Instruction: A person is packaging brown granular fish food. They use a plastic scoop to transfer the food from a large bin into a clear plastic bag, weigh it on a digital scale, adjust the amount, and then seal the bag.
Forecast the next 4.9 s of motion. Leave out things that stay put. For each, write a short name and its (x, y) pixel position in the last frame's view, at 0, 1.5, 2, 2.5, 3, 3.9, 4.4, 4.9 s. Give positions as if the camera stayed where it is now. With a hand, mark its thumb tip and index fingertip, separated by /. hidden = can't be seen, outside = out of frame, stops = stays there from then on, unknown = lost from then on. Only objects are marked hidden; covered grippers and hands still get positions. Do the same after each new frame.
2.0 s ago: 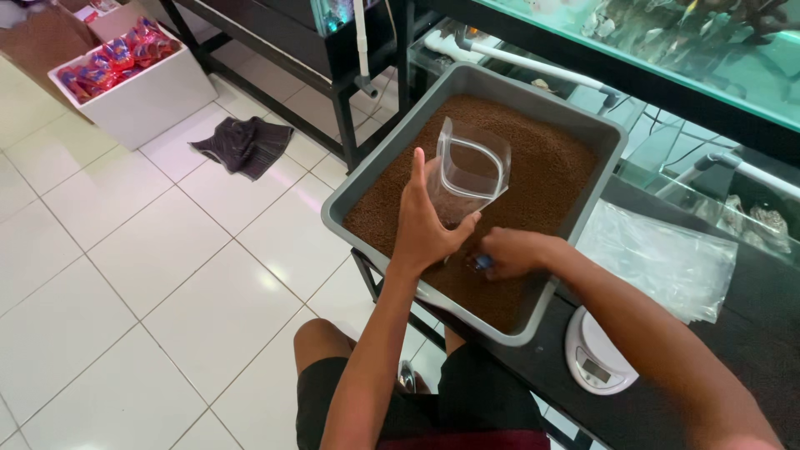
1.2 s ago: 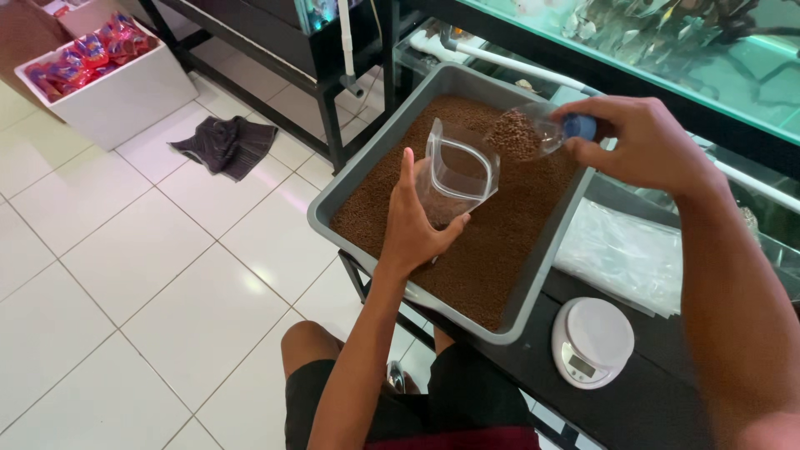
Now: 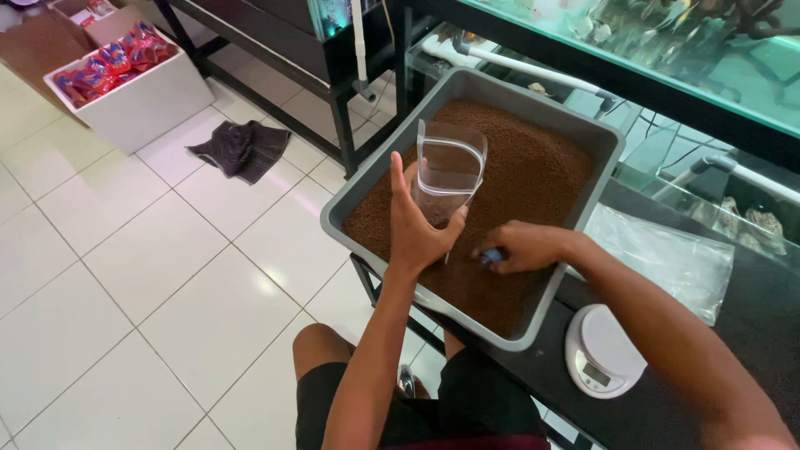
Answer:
clear zip pouch of fish food: (446, 177) (442, 176) (446, 177) (460, 178) (463, 181) (438, 177) (460, 179) (464, 186)
clear bottle scoop with blue cap: (481, 259) (491, 212) (494, 247) (560, 144) (491, 150) (471, 248) (546, 176) (508, 148)
left hand: (463, 208)/(389, 153) (460, 209)/(383, 157) (458, 210)/(388, 156) (468, 215)/(408, 157) (470, 218)/(410, 158) (454, 207)/(377, 163) (466, 215)/(406, 161) (471, 218)/(415, 161)
right hand: (489, 270)/(483, 262) (512, 216)/(498, 198) (510, 254)/(494, 234) (593, 159)/(574, 132) (522, 163)/(496, 132) (479, 261)/(480, 252) (576, 179)/(555, 159) (541, 168)/(528, 121)

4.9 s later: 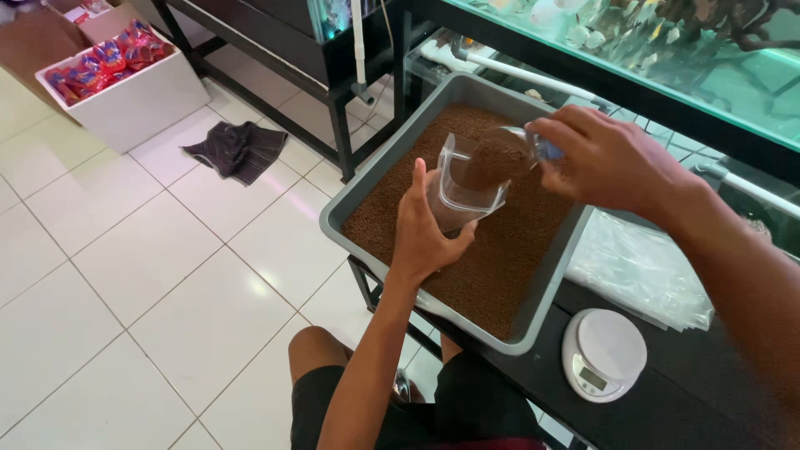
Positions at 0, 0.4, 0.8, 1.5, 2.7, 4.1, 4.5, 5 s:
clear bottle scoop with blue cap: (510, 153) (538, 130) (473, 251) (566, 157) (481, 278) (520, 213) (479, 263) (563, 166)
left hand: (472, 222)/(418, 164) (471, 218)/(414, 161) (466, 219)/(402, 157) (469, 221)/(411, 164) (465, 219)/(403, 158) (468, 224)/(439, 159) stops
right hand: (542, 173)/(531, 126) (559, 150)/(550, 113) (480, 268)/(488, 256) (601, 165)/(582, 144) (489, 293)/(487, 288) (546, 219)/(531, 201) (492, 277)/(488, 273) (603, 171)/(574, 150)

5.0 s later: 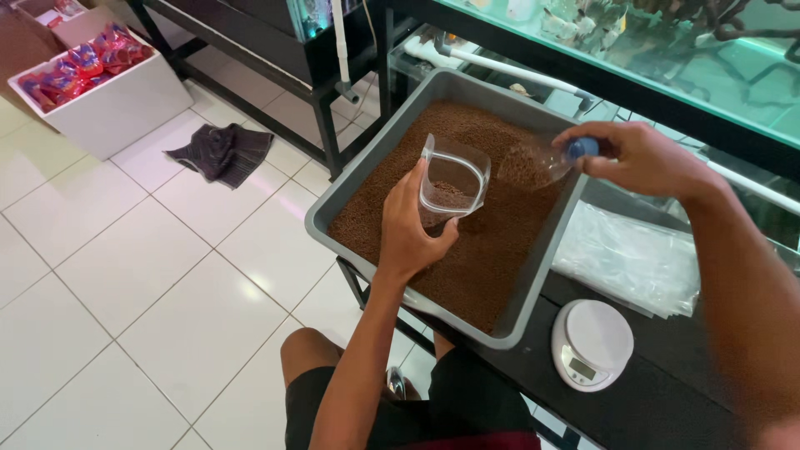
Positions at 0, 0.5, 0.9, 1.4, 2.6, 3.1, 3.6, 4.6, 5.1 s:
clear zip pouch of fish food: (451, 184) (451, 185) (437, 179) (431, 177) (442, 179) (433, 178) (443, 178) (438, 179) (518, 173)
clear bottle scoop with blue cap: (545, 161) (478, 161) (504, 191) (474, 244) (511, 149) (457, 260) (533, 174) (461, 247) (466, 251)
left hand: (454, 219)/(425, 162) (454, 222)/(422, 158) (445, 215)/(405, 154) (438, 213)/(396, 155) (450, 215)/(399, 152) (440, 214)/(382, 154) (448, 216)/(397, 156) (445, 215)/(384, 153) (567, 224)/(461, 142)
right hand: (585, 165)/(556, 145) (508, 178)/(487, 142) (528, 204)/(513, 175) (483, 254)/(473, 247) (532, 167)/(522, 129) (459, 269)/(457, 267) (573, 171)/(546, 156) (474, 268)/(468, 210) (488, 260)/(520, 206)

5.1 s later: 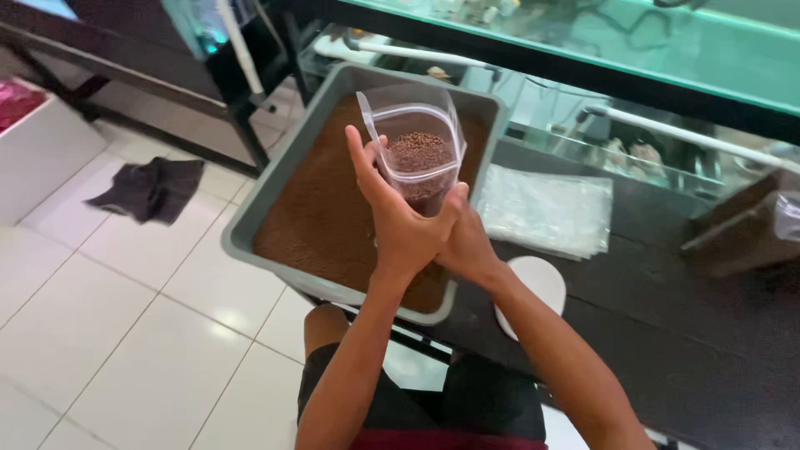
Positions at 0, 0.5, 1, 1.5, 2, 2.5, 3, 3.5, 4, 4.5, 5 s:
clear zip pouch of fish food: (418, 153) (713, 273) (689, 337) (647, 332) (656, 342) (661, 332) (653, 310) stops
left hand: (464, 192)/(347, 133) (728, 324)/(677, 221) (641, 327)/(620, 271) (586, 312)/(606, 303) (577, 312)/(603, 299) (610, 314)/(628, 306) (634, 342)/(619, 279) (574, 298)/(581, 259) (514, 274)/(530, 250) (528, 261)/(544, 240) (606, 339)/(596, 259)
right hand: (419, 242)/(437, 184) (623, 312)/(634, 314) (718, 396)/(713, 339) (674, 358)/(669, 337) (702, 384)/(675, 333) (677, 362)/(644, 336) (675, 341)/(655, 316) (637, 370)/(667, 368) (523, 348)/(524, 331) (524, 355)/(526, 333) (583, 352)/(649, 311)

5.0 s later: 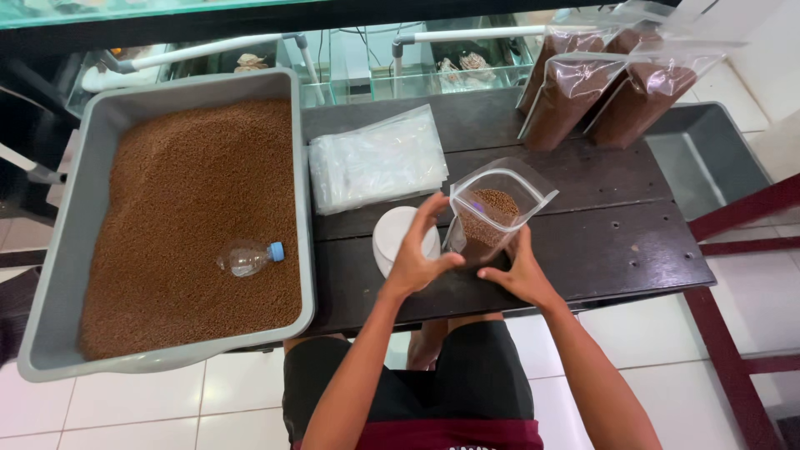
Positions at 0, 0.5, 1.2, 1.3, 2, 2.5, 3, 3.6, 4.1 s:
clear zip pouch of fish food: (491, 216) (489, 215) (447, 187) (429, 186) (414, 202) (414, 202) (414, 202) (414, 202) (378, 162)
left hand: (468, 263)/(438, 193) (480, 261)/(464, 202) (445, 231)/(420, 178) (431, 230)/(401, 177) (361, 238)/(366, 208) (339, 235)/(352, 219) (339, 233)/(350, 218) (395, 247)/(359, 208) (427, 208)/(305, 160)
right hand: (474, 275)/(510, 212) (471, 274)/(497, 224) (444, 248)/(463, 199) (429, 248)/(444, 194) (476, 213)/(464, 190) (458, 220)/(448, 211) (453, 222)/(444, 215) (425, 258)/(449, 200) (394, 215)/(405, 171)

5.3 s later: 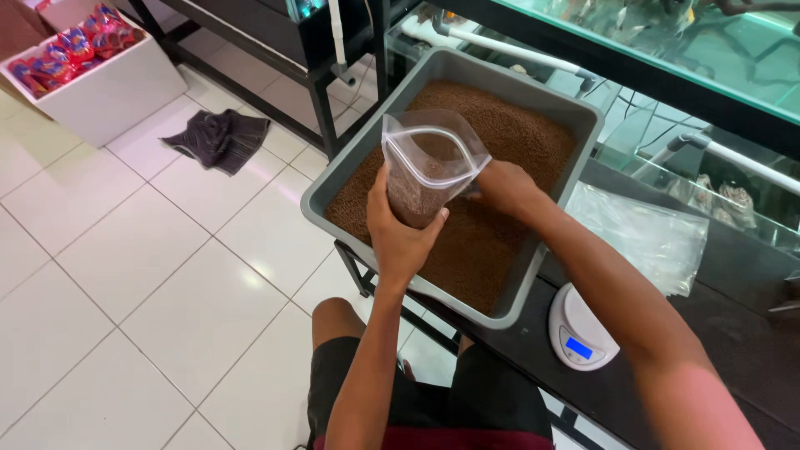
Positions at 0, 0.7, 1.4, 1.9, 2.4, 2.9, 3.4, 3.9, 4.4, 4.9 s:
clear zip pouch of fish food: (428, 171) (439, 175) (453, 182) (446, 176) (424, 174) (433, 168) (633, 182) (665, 272) (638, 289) (638, 289)
clear bottle scoop with blue cap: (471, 193) (490, 216) (509, 135) (497, 129) (471, 240) stops
left hand: (445, 212)/(383, 159) (450, 220)/(394, 160) (456, 229)/(414, 167) (455, 228)/(405, 168) (447, 216)/(385, 167) (465, 211)/(397, 157) (657, 257)/(584, 153) (671, 327)/(629, 239) (604, 299)/(589, 243) (544, 281)/(551, 262)
right hand: (467, 198)/(475, 177) (502, 221)/(504, 215) (537, 130)/(529, 119) (519, 152)/(519, 119) (475, 258)/(491, 241) (449, 264)/(444, 186) (578, 246)/(602, 201) (622, 317)/(641, 283) (633, 325)/(658, 282) (664, 337)/(654, 317)

